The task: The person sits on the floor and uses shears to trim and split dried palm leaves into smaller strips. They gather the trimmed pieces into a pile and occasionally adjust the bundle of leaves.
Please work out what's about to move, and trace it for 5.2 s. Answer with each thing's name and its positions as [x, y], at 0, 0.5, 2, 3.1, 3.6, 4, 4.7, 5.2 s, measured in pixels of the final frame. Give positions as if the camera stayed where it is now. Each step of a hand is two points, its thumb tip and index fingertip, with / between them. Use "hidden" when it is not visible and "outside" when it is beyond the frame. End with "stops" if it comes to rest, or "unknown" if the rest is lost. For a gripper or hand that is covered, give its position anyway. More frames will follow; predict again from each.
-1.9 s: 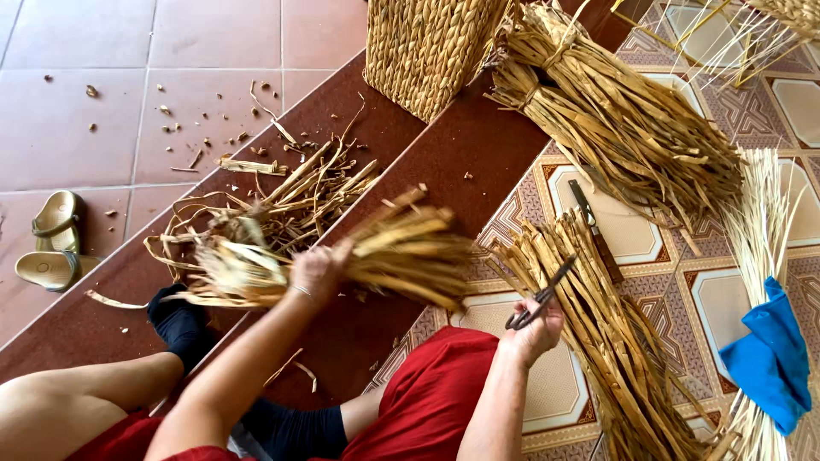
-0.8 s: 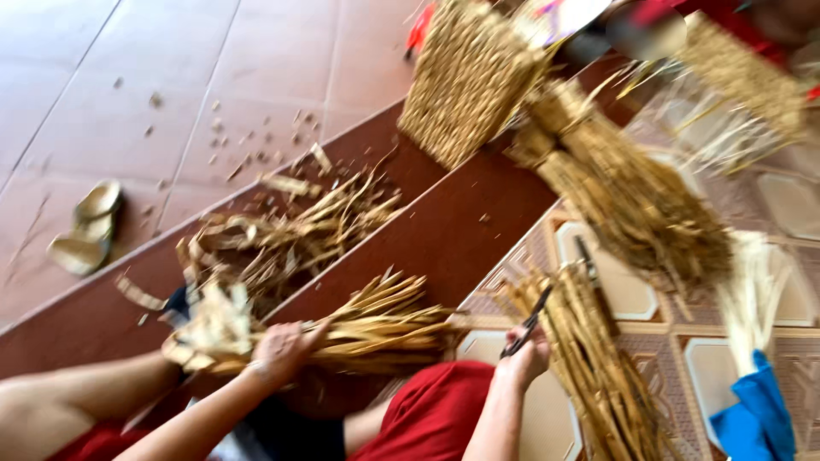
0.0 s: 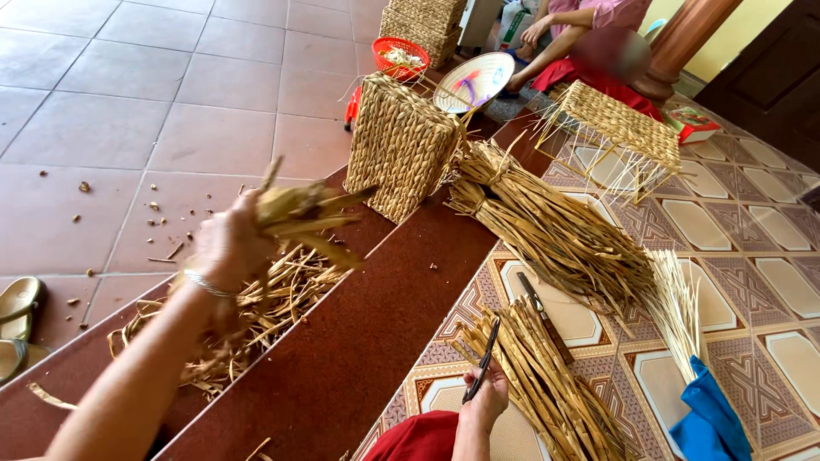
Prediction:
black metal shears: [483, 362] [486, 365] [447, 363] [439, 330] [449, 349] stops
untied bundle of dried leaves: [266, 237] [364, 321] [291, 419] [291, 386] [295, 401] stops
handful of loose curly leaf strips: [263, 301] [263, 301] [263, 301] [263, 301] [263, 301] [240, 291] [242, 273] [238, 321]
left hand: [277, 235]/[259, 201] [368, 324]/[372, 300] [320, 423]/[299, 350] [329, 365]/[322, 339] [235, 335]/[234, 327] [273, 312]/[262, 292] [262, 273]/[256, 272] [273, 348]/[261, 298]
right hand: [478, 366]/[490, 362] [479, 372]/[491, 368] [447, 368]/[453, 362] [442, 352]/[444, 339] [371, 333]/[384, 311] [299, 389]/[302, 360] [292, 395]/[297, 365] [294, 397]/[297, 366]

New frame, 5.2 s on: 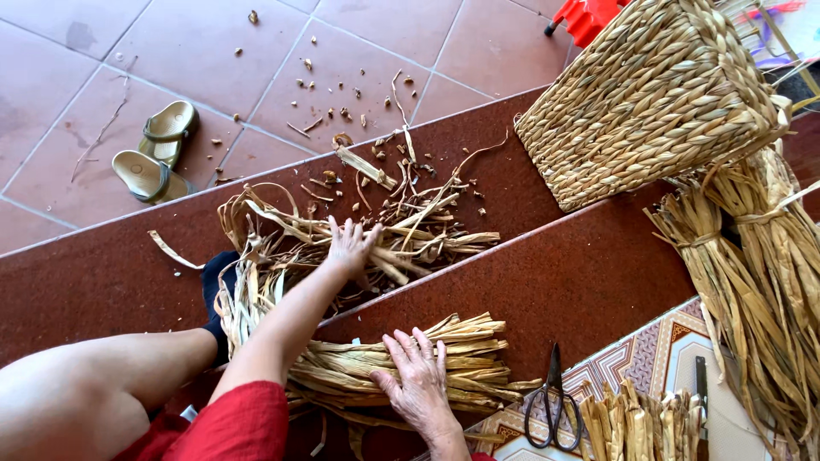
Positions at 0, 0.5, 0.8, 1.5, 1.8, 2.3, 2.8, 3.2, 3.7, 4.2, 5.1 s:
handful of loose curly leaf strips: [346, 246] [354, 197] [301, 251] [346, 220] [392, 335] [406, 358] [412, 319] [415, 307] stops
single dried leaf strip: hidden hidden hidden hidden hidden hidden hidden hidden hidden [424, 229] [412, 216]
left hand: [366, 281]/[375, 222] [361, 211]/[357, 205] [340, 274]/[339, 254] [368, 239]/[374, 216] [409, 349]/[436, 319] [403, 373]/[433, 317] [435, 360]/[435, 282] [410, 246]/[426, 238] [395, 167]/[385, 156] [408, 252]/[414, 242] [405, 225]/[406, 213]
right hand: [373, 371]/[388, 335] [375, 368]/[390, 332] [377, 370]/[392, 335] [380, 368]/[404, 321] [526, 392]/[487, 337] [555, 384]/[545, 363] [565, 363]/[575, 372] [414, 333]/[434, 303] [403, 332]/[425, 302] [405, 337]/[426, 305] [401, 350]/[423, 320]

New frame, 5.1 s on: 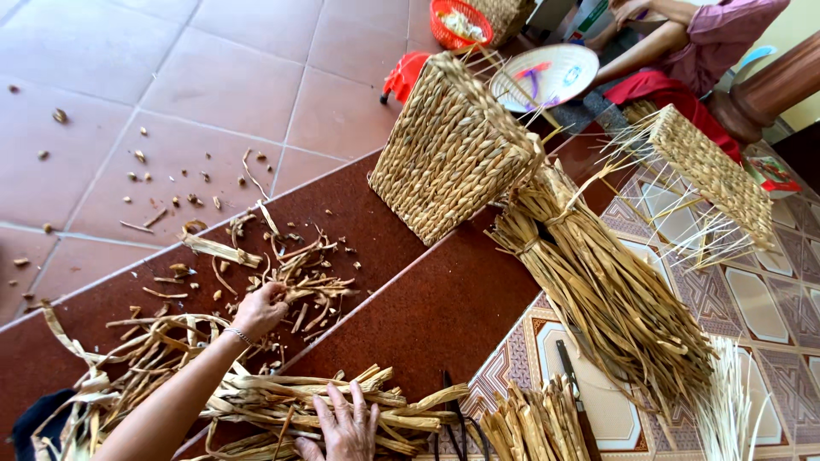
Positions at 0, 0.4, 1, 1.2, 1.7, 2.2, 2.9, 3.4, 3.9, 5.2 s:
black metal shears: [457, 425] [457, 425] [457, 425] [457, 425] [457, 425] [457, 425] [457, 425] [457, 425] [457, 425] [457, 404]
single dried leaf strip: [292, 293] [302, 268] outside outside outside outside outside outside outside outside
left hand: [286, 304]/[286, 291] [292, 272]/[302, 261] outside outside outside outside outside outside outside outside
right hand: [298, 446]/[319, 403] [291, 444]/[317, 397] [411, 459]/[384, 430] outside/[374, 452] outside/[320, 444] outside outside outside outside [465, 429]/[466, 410]

